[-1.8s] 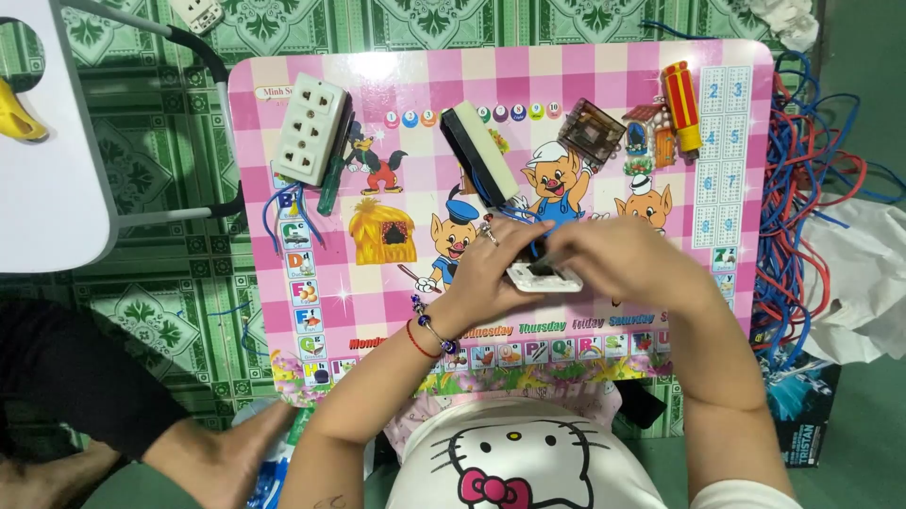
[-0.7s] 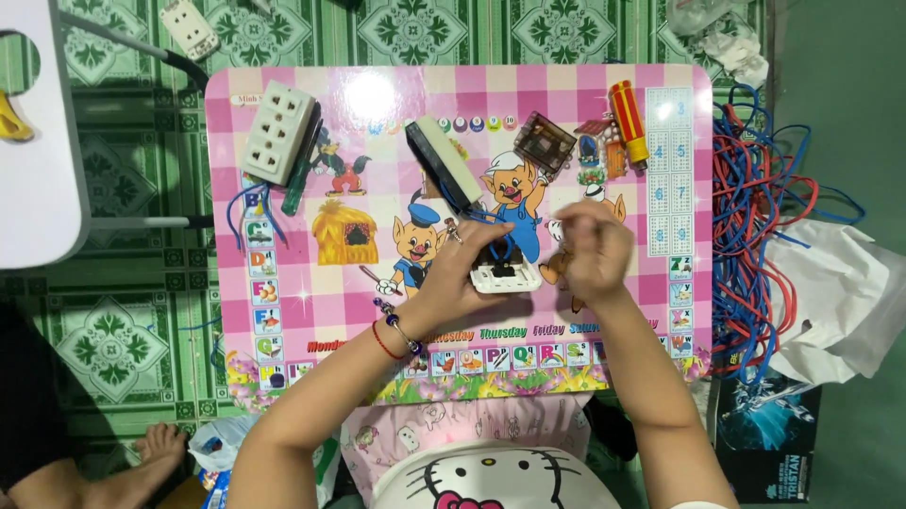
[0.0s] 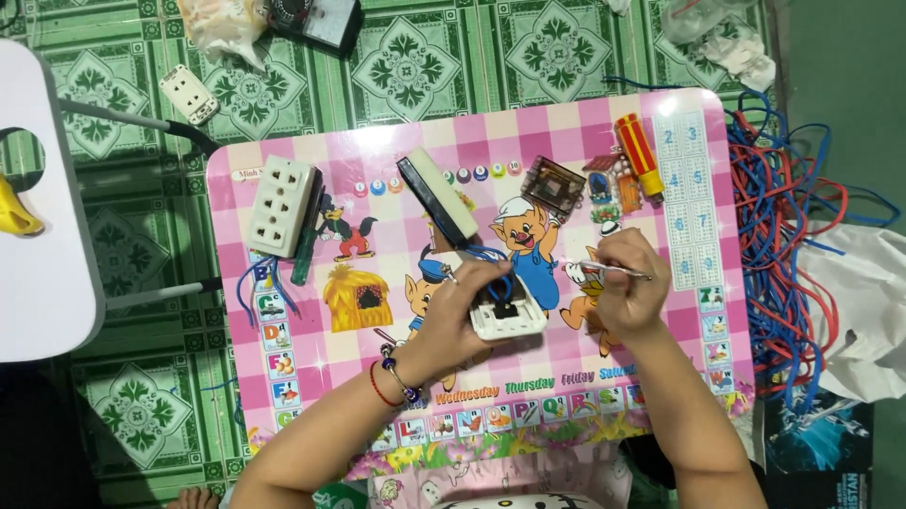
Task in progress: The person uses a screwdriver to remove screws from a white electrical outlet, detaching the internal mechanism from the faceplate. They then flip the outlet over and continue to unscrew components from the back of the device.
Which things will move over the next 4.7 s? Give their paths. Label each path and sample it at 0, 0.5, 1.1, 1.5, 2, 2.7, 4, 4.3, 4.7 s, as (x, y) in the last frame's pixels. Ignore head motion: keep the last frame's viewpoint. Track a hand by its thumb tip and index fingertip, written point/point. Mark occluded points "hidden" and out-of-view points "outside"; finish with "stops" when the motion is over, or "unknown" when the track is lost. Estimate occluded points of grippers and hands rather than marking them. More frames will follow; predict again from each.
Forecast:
long metal screwdriver shaft: (614, 270) (662, 315) (607, 379) (603, 384) (622, 400) (629, 383) (643, 387) (615, 384) (606, 390)
left hand: (521, 336)/(506, 269) (517, 326)/(508, 268) (518, 323)/(511, 276) (518, 317)/(515, 278) (525, 330)/(521, 277) stops
right hand: (614, 274)/(595, 258) (668, 307)/(639, 316) (571, 361)/(592, 358) (572, 366)/(589, 368) (577, 372)/(581, 376) (585, 366)/(584, 360) (610, 371)/(599, 356) (585, 371)/(591, 358) (568, 375)/(580, 362)

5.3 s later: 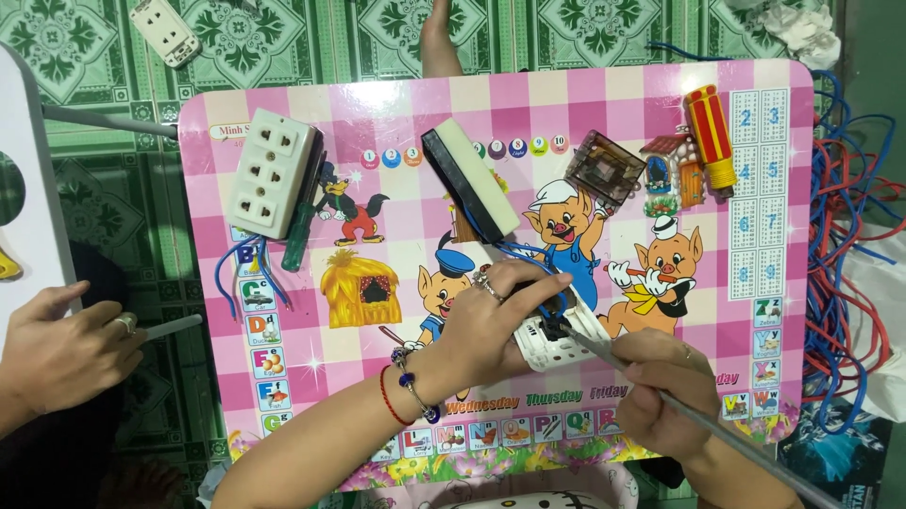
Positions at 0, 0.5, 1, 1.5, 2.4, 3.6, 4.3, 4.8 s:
long metal screwdriver shaft: (689, 413) (690, 421) (683, 420) (704, 418) (711, 418) (711, 415) (704, 422) (691, 423)
right hand: (633, 388)/(633, 374) (642, 402)/(638, 384) (637, 401)/(631, 382) (644, 396)/(622, 358) (622, 374)/(606, 348) (649, 388)/(656, 362) (625, 380)/(625, 378) (607, 390)/(621, 370)

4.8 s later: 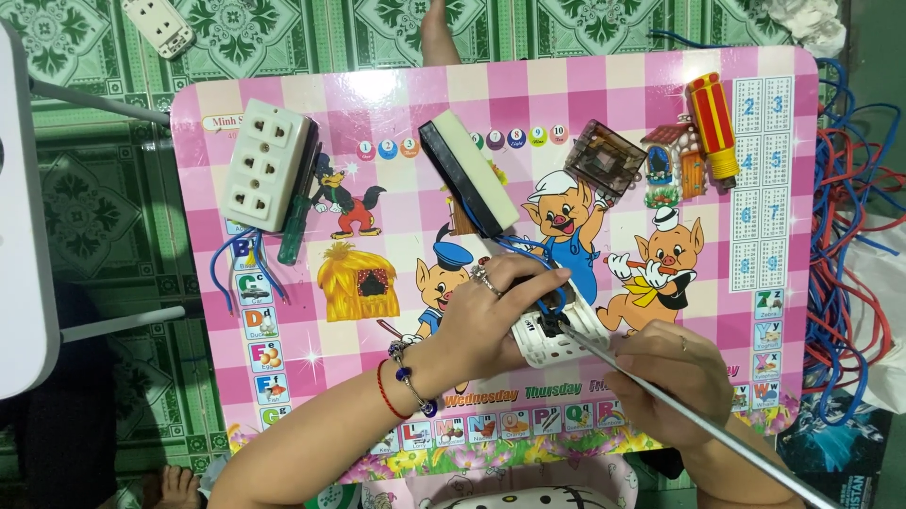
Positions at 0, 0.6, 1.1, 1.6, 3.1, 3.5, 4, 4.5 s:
long metal screwdriver shaft: (691, 414) (690, 416) (681, 415) (706, 413) (582, 317) (648, 296) (645, 234) (622, 281)
short blue wire loop: (552, 300) (553, 300) (552, 302) (553, 301) (568, 326) (566, 315) (563, 310) (569, 303)
left hand: (568, 332)/(562, 272) (570, 337)/(563, 272) (569, 334)/(562, 273) (569, 335)/(564, 274) (561, 337)/(584, 303) (561, 332)/(587, 288) (567, 338)/(580, 286) (567, 333)/(569, 268)
right hand: (607, 381)/(621, 361) (629, 383)/(617, 365) (623, 380)/(621, 366) (612, 366)/(622, 365) (571, 351)/(585, 346) (604, 321)/(607, 311) (621, 255)/(614, 257) (583, 316)/(586, 309)

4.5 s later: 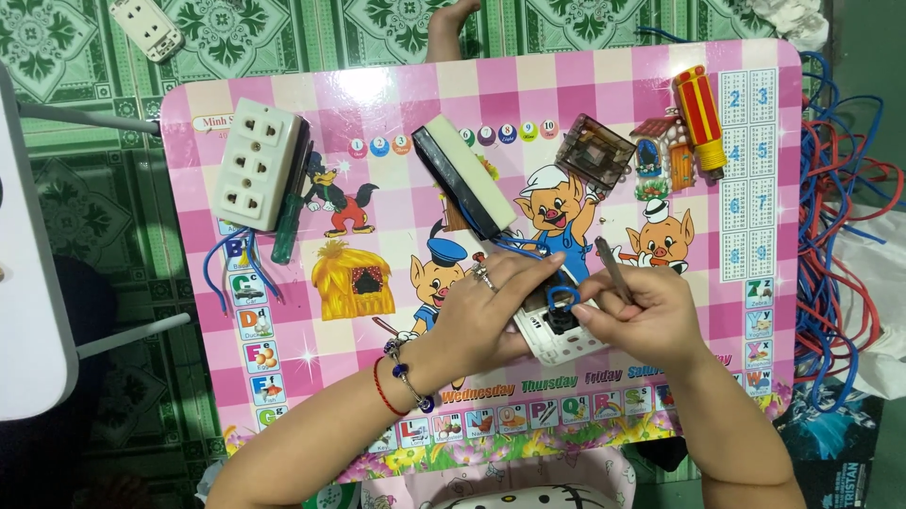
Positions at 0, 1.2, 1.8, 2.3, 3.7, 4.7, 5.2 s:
white electrical outlet faceplate: (558, 325) (542, 301) (553, 295) (554, 290) stops
long metal screwdriver shaft: (614, 273) (752, 236) (735, 279) (694, 359) (659, 361) (670, 359) (693, 331)
short blue wire loop: (563, 296) (650, 163) stops
left hand: (562, 325)/(562, 261) (563, 335)/(538, 280) (548, 337)/(537, 292) (538, 318)/(531, 294) stops
right hand: (577, 308)/(580, 301) (758, 226)/(710, 236) (681, 266)/(691, 268) (611, 329)/(628, 333) (575, 322)/(587, 321) (573, 313)/(590, 280) (578, 309)/(599, 293)

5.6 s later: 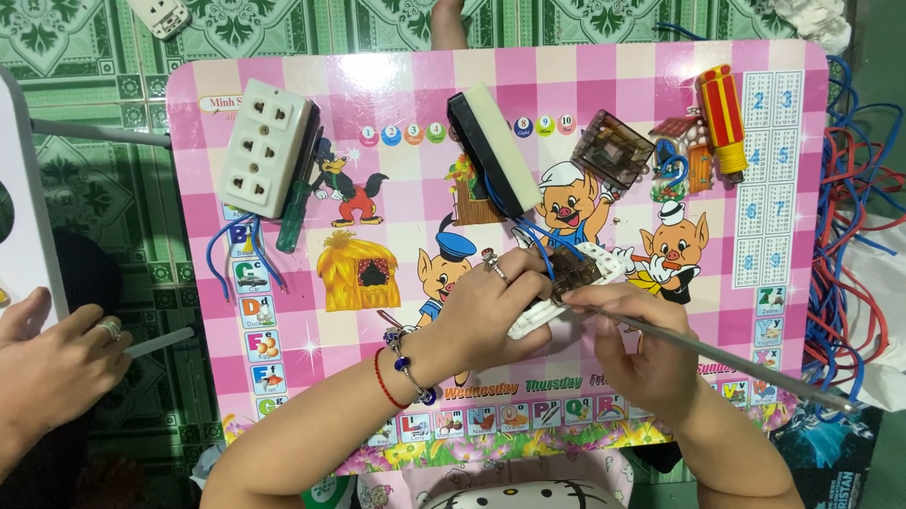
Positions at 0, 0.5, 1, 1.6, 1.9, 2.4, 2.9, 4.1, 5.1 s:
long metal screwdriver shaft: (701, 349) (704, 356) (707, 363) (694, 368) (696, 371) (714, 384) (683, 378) (675, 394) (697, 371)
right hand: (592, 315)/(599, 303) (604, 308)/(600, 312) (611, 320)/(608, 343) (594, 319)/(597, 319) (604, 320)/(601, 303) (639, 338)/(639, 331) (603, 344)/(601, 323) (588, 341)/(599, 336) (657, 350)/(656, 338)

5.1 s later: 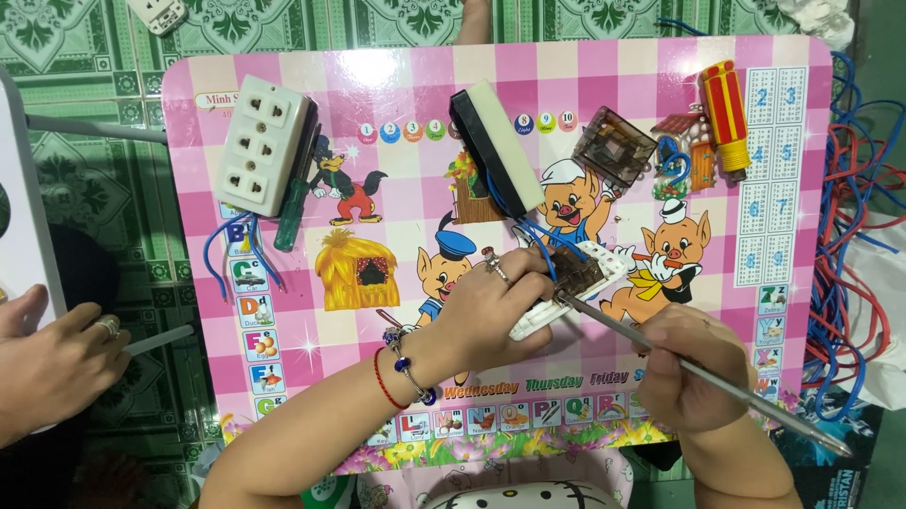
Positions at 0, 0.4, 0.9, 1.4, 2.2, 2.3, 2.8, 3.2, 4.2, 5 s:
long metal screwdriver shaft: (699, 370) (708, 378) (691, 395) (680, 386) (692, 379) (689, 383) (703, 400) (685, 382) (698, 369) (686, 379)
right hand: (658, 350)/(657, 338) (675, 359)/(670, 342) (640, 363)/(652, 354) (644, 371)/(636, 339) (647, 362)/(646, 343) (641, 367)/(646, 344) (647, 373)/(658, 349) (636, 356)/(639, 349) (654, 349)/(633, 327) (626, 347)/(626, 347)

